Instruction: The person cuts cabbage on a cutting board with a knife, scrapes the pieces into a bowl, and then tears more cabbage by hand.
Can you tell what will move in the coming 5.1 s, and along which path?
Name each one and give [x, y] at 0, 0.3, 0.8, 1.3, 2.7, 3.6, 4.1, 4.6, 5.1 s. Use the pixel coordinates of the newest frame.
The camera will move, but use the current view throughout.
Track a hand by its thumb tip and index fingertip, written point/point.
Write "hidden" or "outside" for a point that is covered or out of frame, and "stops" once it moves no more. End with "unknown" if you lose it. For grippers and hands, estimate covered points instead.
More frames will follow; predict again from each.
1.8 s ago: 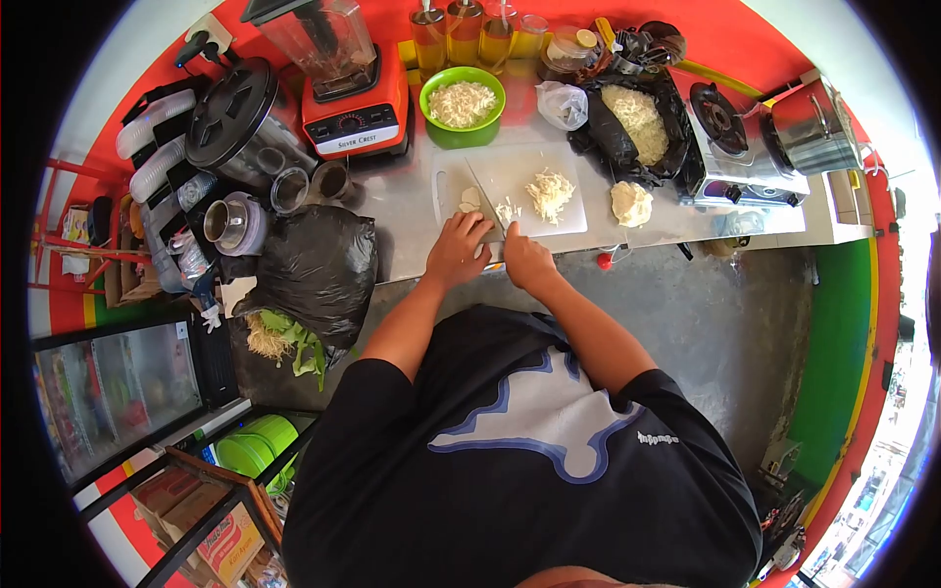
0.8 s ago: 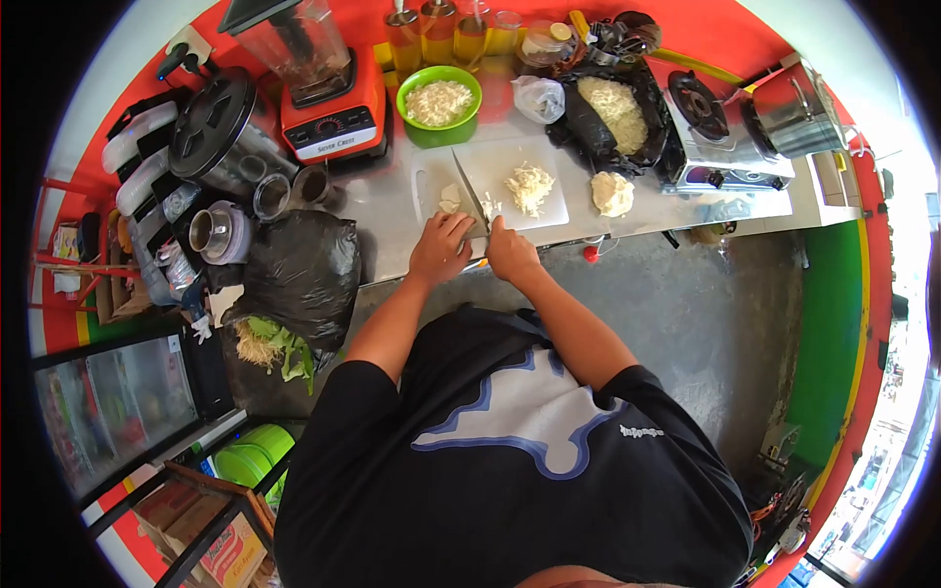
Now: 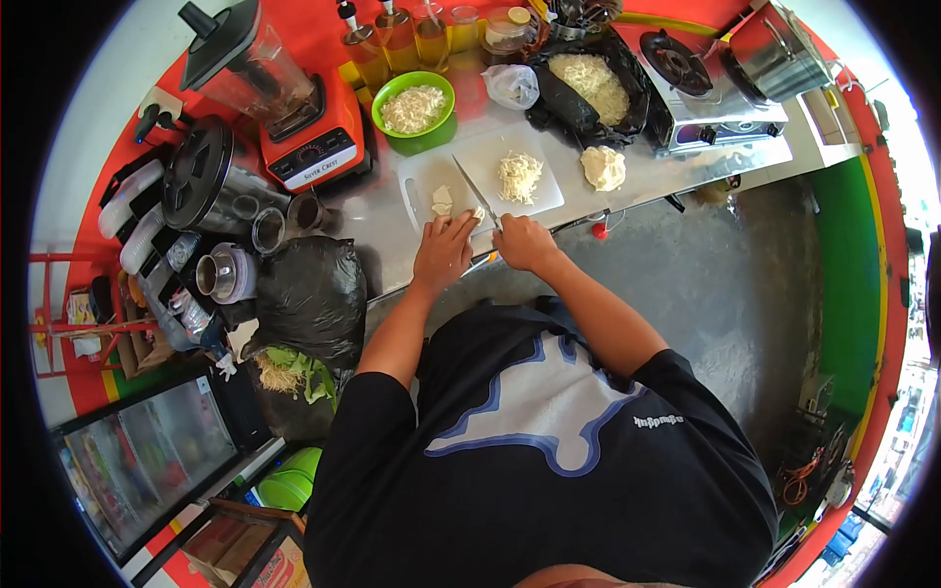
small cabbage piece: [441, 209] [441, 209] [441, 209] [441, 209] [441, 209] [441, 209] [441, 209] [442, 211] [459, 217]
left hand: [466, 237]/[477, 216] [467, 238]/[477, 215] [467, 237]/[477, 216] [467, 237]/[475, 217] [466, 237]/[469, 215] [465, 239]/[467, 219] [463, 239]/[465, 219] [446, 224]/[439, 201] [452, 220]/[451, 209]
right hand: [496, 232]/[510, 226] [499, 235]/[507, 228] [501, 232]/[505, 224] [500, 229]/[503, 222] [498, 246]/[503, 236] [497, 256]/[501, 246] [490, 257]/[498, 248] [481, 252]/[494, 245] [498, 238]/[513, 234]

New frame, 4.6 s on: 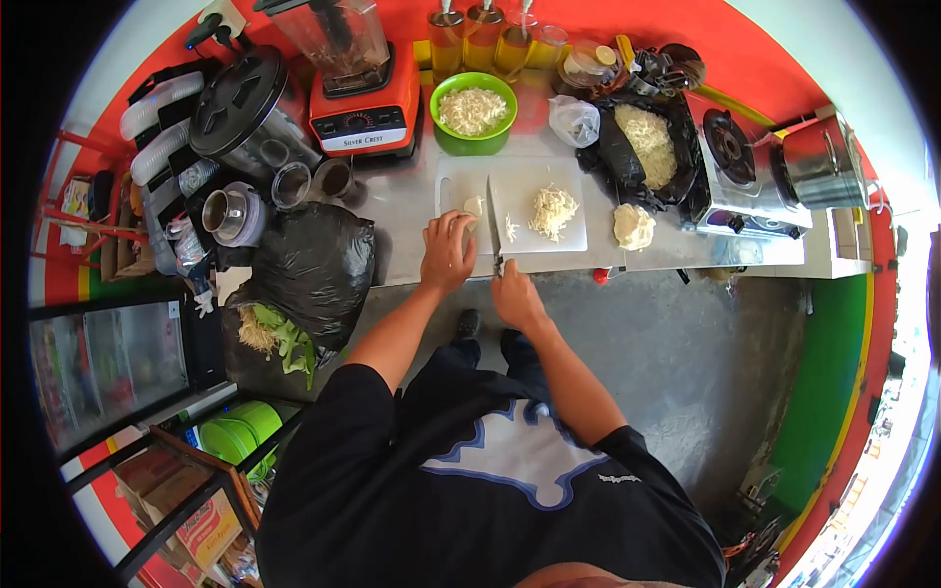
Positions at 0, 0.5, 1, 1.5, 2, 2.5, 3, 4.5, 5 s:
kitchen knife: [494, 228] [522, 222] [501, 232] [497, 227] [495, 223] [493, 216] [492, 220] [503, 217] [502, 219]
small cabbage piece: [470, 222] [485, 232] [492, 239] [489, 236] [493, 236] stops
left hand: [472, 237]/[472, 213] [479, 235]/[481, 224] [487, 243]/[488, 235] [486, 244]/[491, 234] [486, 245]/[491, 235] [487, 243]/[491, 234] [488, 241]/[490, 233] [488, 247]/[500, 233] [488, 245]/[498, 232]
right hand: [496, 274]/[510, 271] [517, 266]/[531, 265] [505, 279]/[515, 279] [498, 274]/[510, 277] [501, 272]/[508, 269] [500, 267]/[508, 262] [500, 272]/[508, 266] [514, 267]/[522, 260] [512, 266]/[520, 258]

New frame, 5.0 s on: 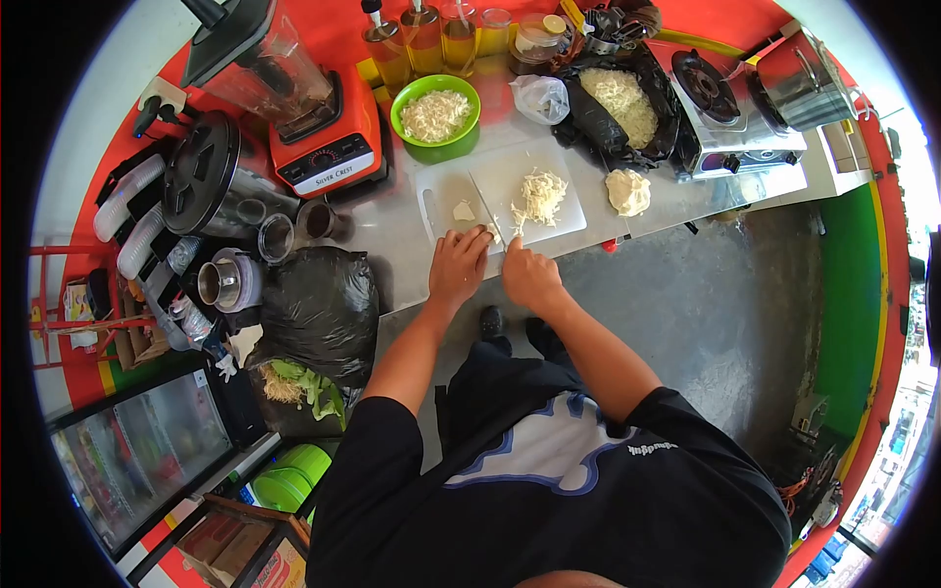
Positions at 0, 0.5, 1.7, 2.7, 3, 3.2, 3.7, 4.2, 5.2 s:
small cabbage piece: [463, 210] [463, 210] [463, 210] [459, 210] [474, 223] stops
left hand: [485, 247]/[491, 232] [483, 248]/[488, 233] [484, 246]/[486, 234] [481, 240]/[464, 207] [481, 245]/[477, 219] stops

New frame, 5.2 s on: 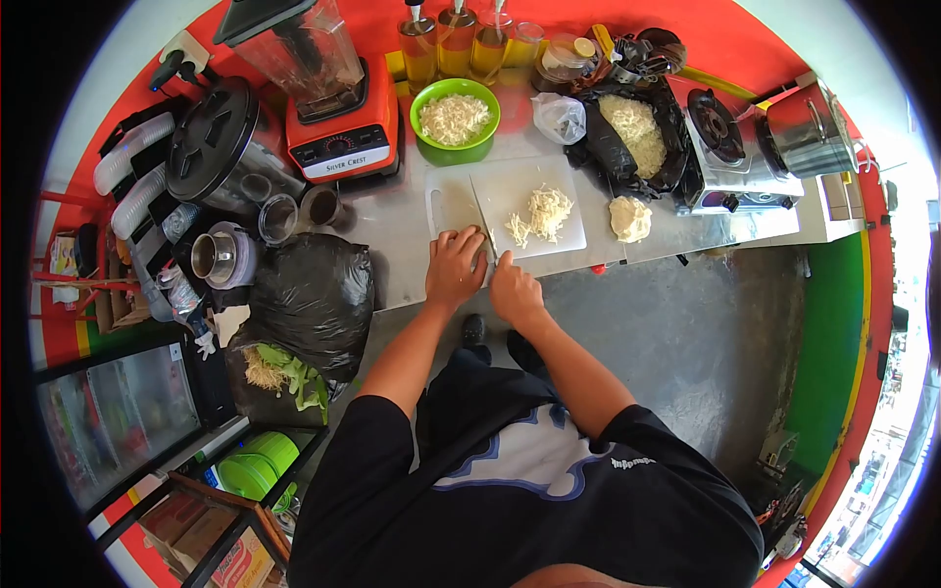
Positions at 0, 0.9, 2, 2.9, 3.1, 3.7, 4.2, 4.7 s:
kitchen knife: [485, 223] [485, 233] [489, 235] [484, 242] [485, 232] [487, 233] [487, 224] [522, 212]
left hand: [482, 251]/[482, 232] [482, 251]/[482, 230] [481, 234]/[484, 227] stops
right hand: [499, 272]/[508, 265] [496, 276]/[504, 267] [493, 285]/[502, 279] [482, 289]/[489, 285] [485, 282]/[492, 278] [490, 281]/[496, 280] [479, 274]/[490, 272] [525, 258]/[531, 256]

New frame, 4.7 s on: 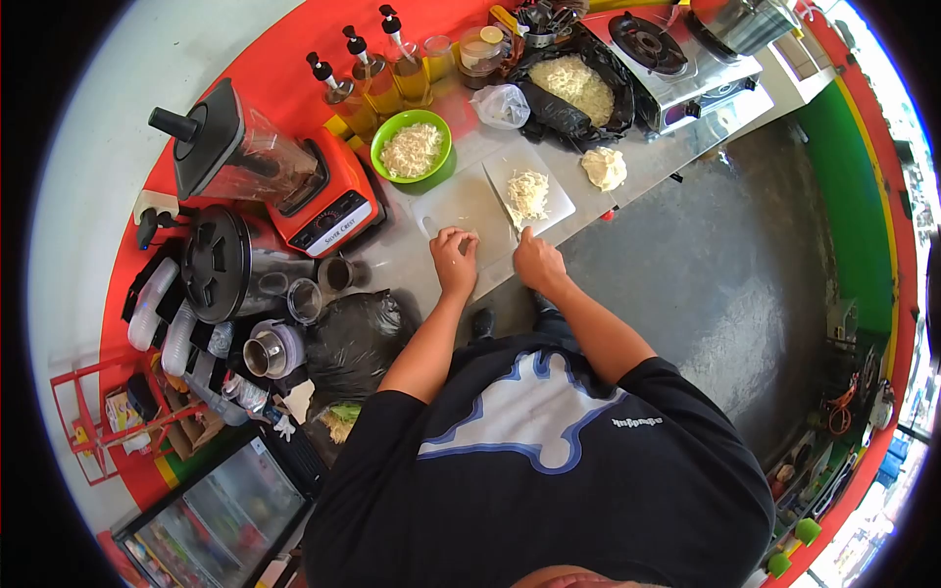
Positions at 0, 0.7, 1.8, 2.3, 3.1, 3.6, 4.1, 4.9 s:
kitchen knife: [504, 206] [478, 223] [473, 222] [470, 222] [476, 230] [474, 231] [465, 231] [558, 176]
left hand: [475, 239]/[472, 235] [476, 233]/[471, 229] [474, 234]/[469, 233] [475, 235]/[471, 231] [472, 236]/[470, 232] [471, 244]/[469, 242] [467, 249]/[462, 246] [459, 251]/[438, 242]
right hand: [524, 244]/[529, 240] [515, 250]/[516, 243] [512, 251]/[512, 239] [513, 252]/[511, 239] [508, 259]/[513, 249] [505, 252]/[510, 242] [505, 254]/[507, 244] [574, 206]/[577, 192]

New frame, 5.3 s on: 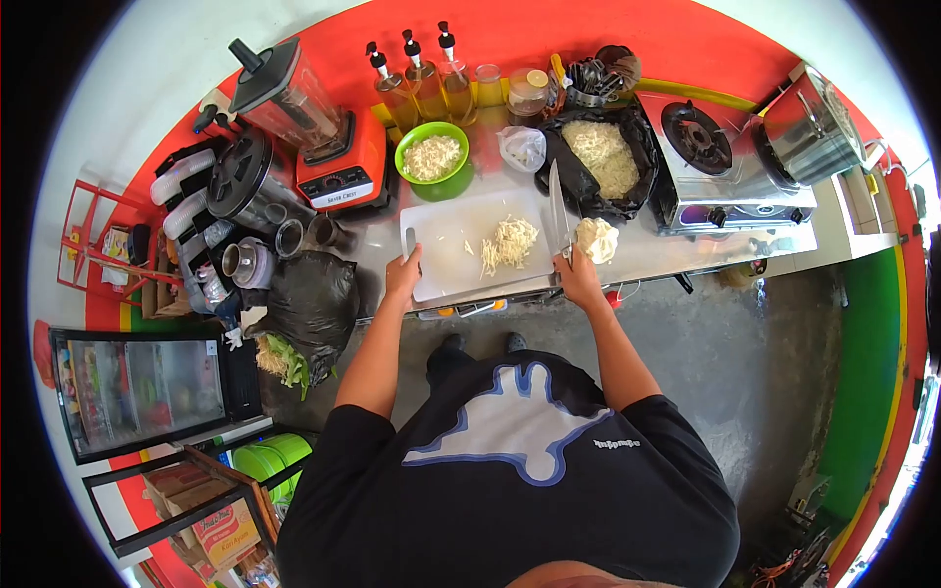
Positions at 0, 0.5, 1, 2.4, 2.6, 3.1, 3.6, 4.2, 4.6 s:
kitchen knife: [560, 216] [558, 210] [471, 199] [448, 143] [445, 139] [420, 196] [437, 157] [402, 192] [435, 161]
white cutting board: [476, 241] [470, 238] [423, 235] [418, 202] [417, 198] [411, 193] [402, 197] [401, 188] [396, 189]
pile of shredded cabbage: [512, 243] [511, 238] [449, 216] [423, 142] stops
left hand: [422, 246]/[419, 257] [410, 240]/[422, 251] [361, 252]/[377, 255] [395, 230]/[395, 230] [395, 223]/[393, 222] [398, 227]/[398, 212] [387, 226]/[391, 208] [379, 218]/[386, 203] [376, 211]/[384, 197]
right hand: [558, 253]/[565, 253] [554, 250]/[563, 252] [507, 222]/[516, 214] [476, 136]/[475, 133] [476, 133]/[479, 130] [464, 181]/[461, 176] [468, 150]/[466, 146] [443, 177]/[439, 174] [467, 152]/[465, 150]

